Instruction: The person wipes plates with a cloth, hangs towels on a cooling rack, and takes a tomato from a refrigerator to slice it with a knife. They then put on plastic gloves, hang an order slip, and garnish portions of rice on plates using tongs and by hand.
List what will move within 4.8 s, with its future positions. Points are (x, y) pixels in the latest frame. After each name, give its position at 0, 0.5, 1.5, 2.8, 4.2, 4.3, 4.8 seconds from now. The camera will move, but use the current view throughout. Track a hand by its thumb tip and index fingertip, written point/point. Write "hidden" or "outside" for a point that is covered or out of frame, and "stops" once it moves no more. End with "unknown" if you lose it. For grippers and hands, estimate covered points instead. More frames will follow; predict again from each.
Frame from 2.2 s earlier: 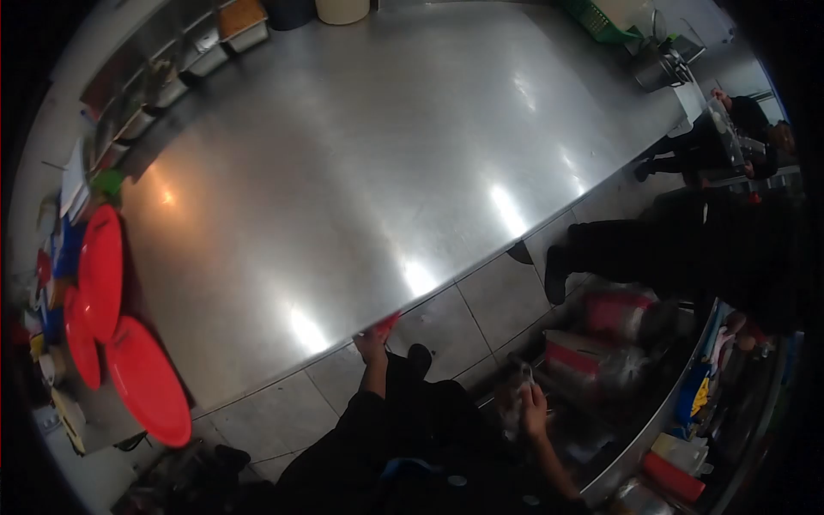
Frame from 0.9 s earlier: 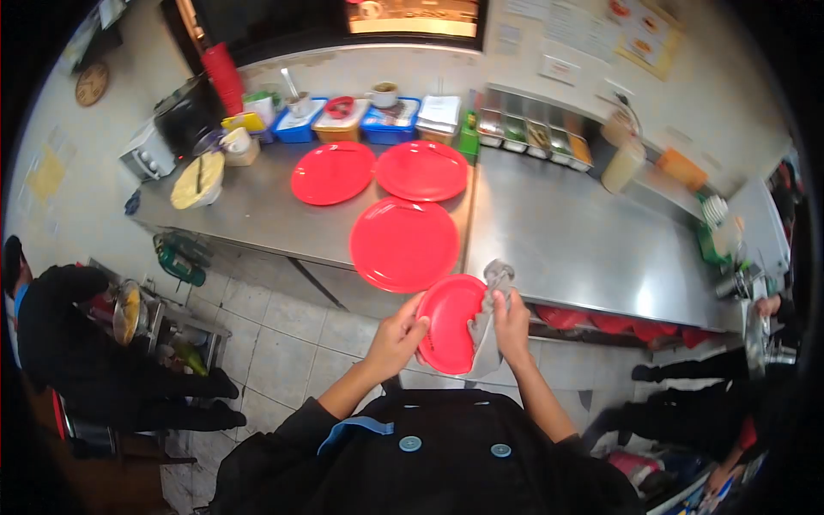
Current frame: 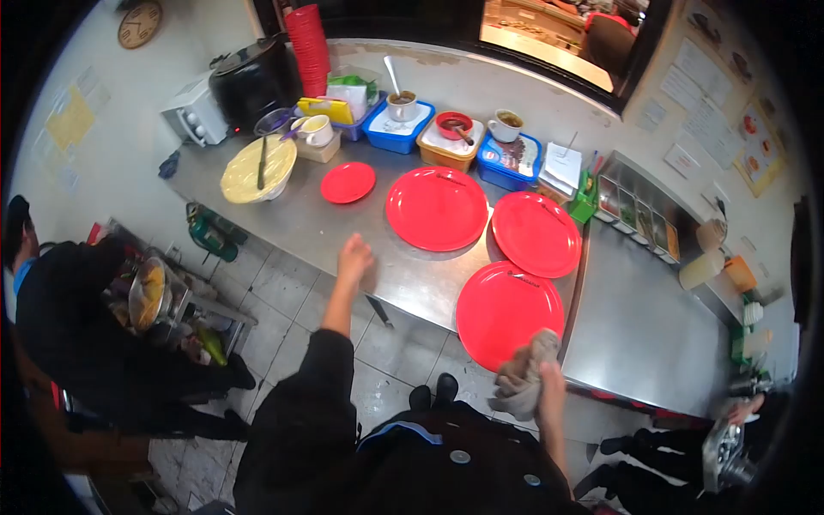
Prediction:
gray wiping cloth: (523, 376) (368, 244) (313, 286) (392, 472) outside outside outside
left hand: (363, 244)/(358, 234) (293, 346)/(289, 337) (298, 265)/(306, 249) (401, 447)/(398, 439) outside outside outside
right hand: (542, 361)/(538, 346) (353, 229)/(367, 215) (310, 292)/(313, 277) (399, 510)/(408, 512) unknown

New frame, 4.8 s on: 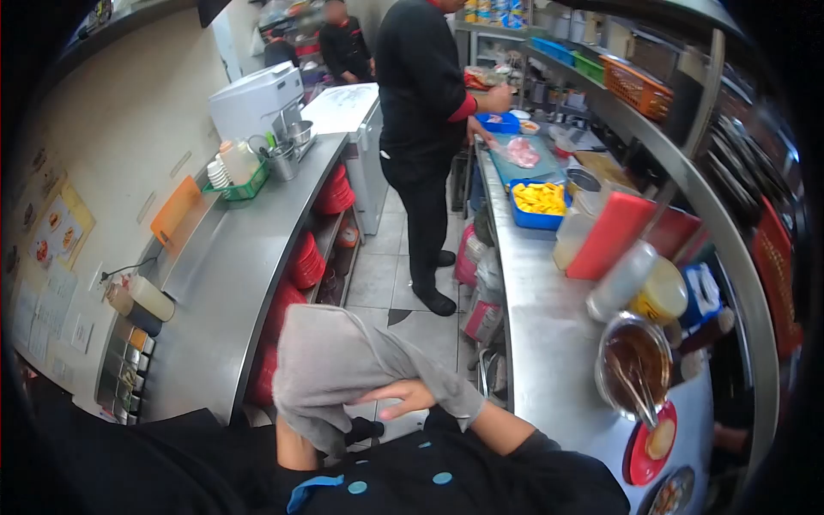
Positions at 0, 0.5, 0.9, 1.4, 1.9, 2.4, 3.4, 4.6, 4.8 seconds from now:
gray wiping cloth: (345, 364) (303, 276) (281, 209) (352, 187) (369, 188) (392, 189) (429, 174) (414, 69) (397, 66)
left hand: (355, 376)/(354, 340) (279, 296)/(273, 275) (250, 234)/(248, 226) (316, 163)/(317, 158) (319, 143)/(319, 144) (323, 130)/(325, 130) (373, 106)/(371, 100) (386, 88)/(386, 89) (397, 83)/(399, 87)
right hand: (392, 378)/(362, 377) (365, 232)/(353, 236) (337, 160)/(336, 160) (356, 182)/(356, 182) (379, 179)/(377, 182) (394, 180)/(391, 184) (428, 172)/(431, 179) (414, 67)/(414, 67) (393, 64)/(394, 65)

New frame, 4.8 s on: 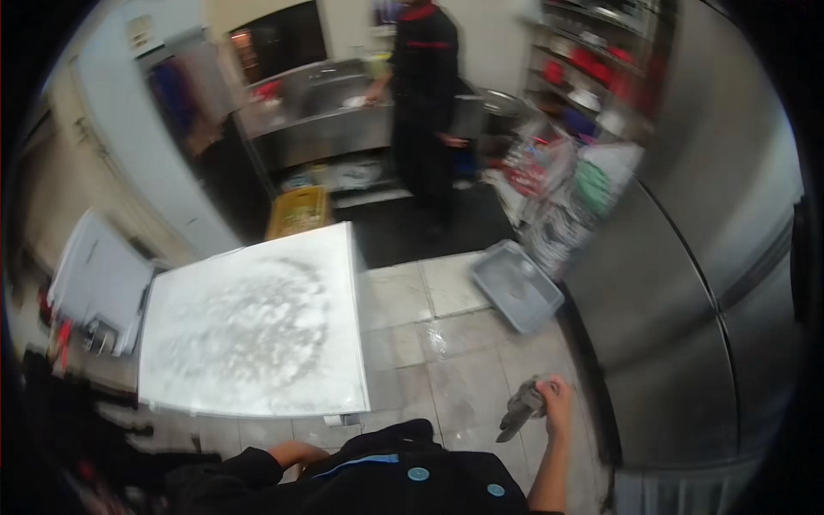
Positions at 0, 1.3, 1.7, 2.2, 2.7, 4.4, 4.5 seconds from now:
gray wiping cloth: (521, 407) (370, 132) (334, 103) (307, 99) (258, 96) (236, 66) (231, 72)
left hand: (331, 464)/(329, 467) (347, 139)/(339, 137) (286, 107)/(278, 94) (199, 85)/(199, 80) (210, 74)/(211, 71) (204, 14)/(197, 16) (203, 21)/(190, 24)
right hand: (539, 380)/(540, 380) (391, 116)/(381, 112) (343, 80)/(343, 83) (296, 96)/(297, 98) (261, 83)/(261, 85) (221, 50)/(219, 52) (213, 52)/(212, 54)

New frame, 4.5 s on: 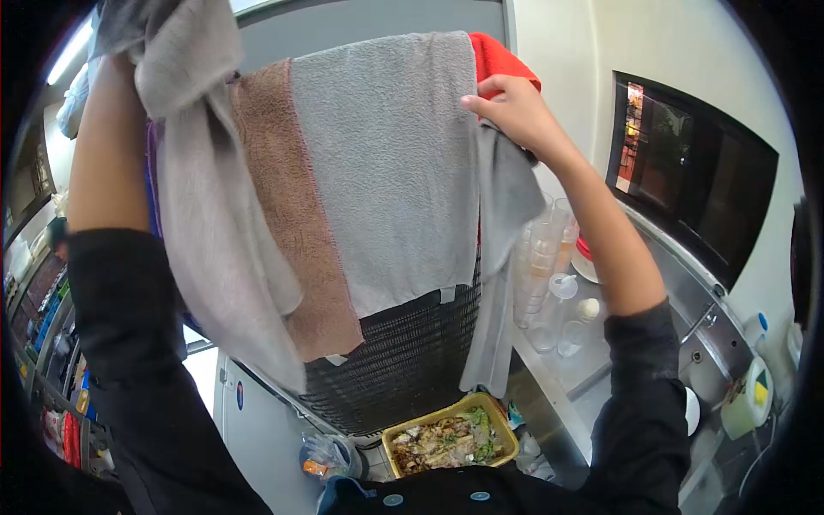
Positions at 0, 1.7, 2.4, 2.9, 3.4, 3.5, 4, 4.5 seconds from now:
gray wiping cloth: (502, 232) hidden (402, 161) (319, 244) (283, 285) (292, 273) (335, 221) (306, 201)
pale pinkish-gray towel: (219, 206) hidden (183, 338) (227, 348) (182, 359) (191, 365) (169, 268) (172, 262)
light gray terry towel: (386, 174) hidden (163, 249) (258, 331) (242, 368) (245, 362) (204, 249) (227, 272)

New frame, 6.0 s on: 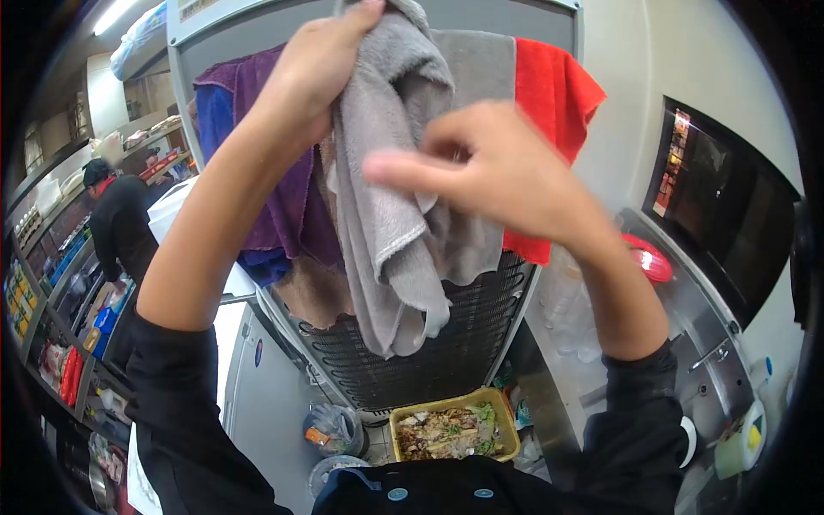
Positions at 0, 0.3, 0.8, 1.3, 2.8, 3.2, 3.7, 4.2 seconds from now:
pale pinkish-gray towel: (384, 206) (464, 252) (487, 256) (521, 259) (171, 487) outside hidden hidden
light gray terry towel: (418, 84) (312, 137) (378, 297) (345, 287) hidden hidden hidden hidden
left hand: (379, 6)/(401, 29) (274, 2)/outside (425, 158)/(408, 170) (401, 218)/(392, 193) outside/(129, 485) unknown
right hand: (406, 136)/(448, 141) (476, 105)/(467, 117) (507, 158)/(495, 151) (598, 186)/(587, 163) (211, 406)/(194, 402) (177, 381)/(142, 357) unknown

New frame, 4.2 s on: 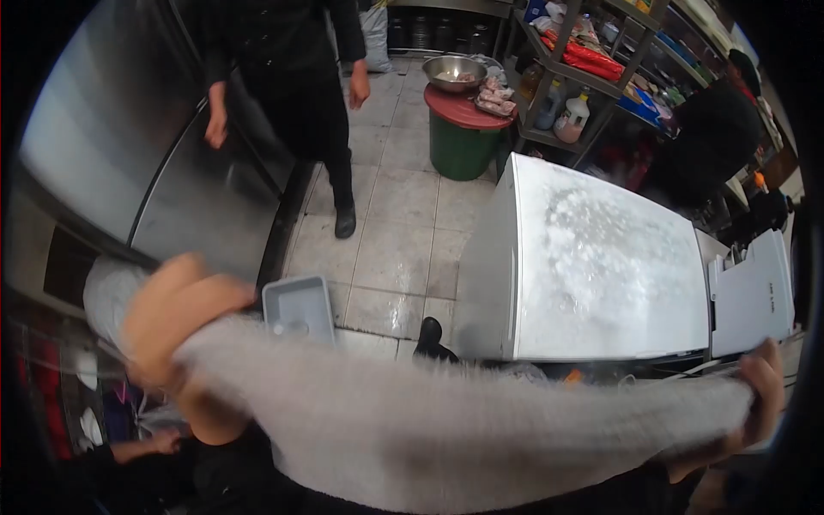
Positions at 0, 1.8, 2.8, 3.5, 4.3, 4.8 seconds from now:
pale pinkish-gray towel: (451, 418) hidden outside (326, 6) (362, 8) (344, 15)

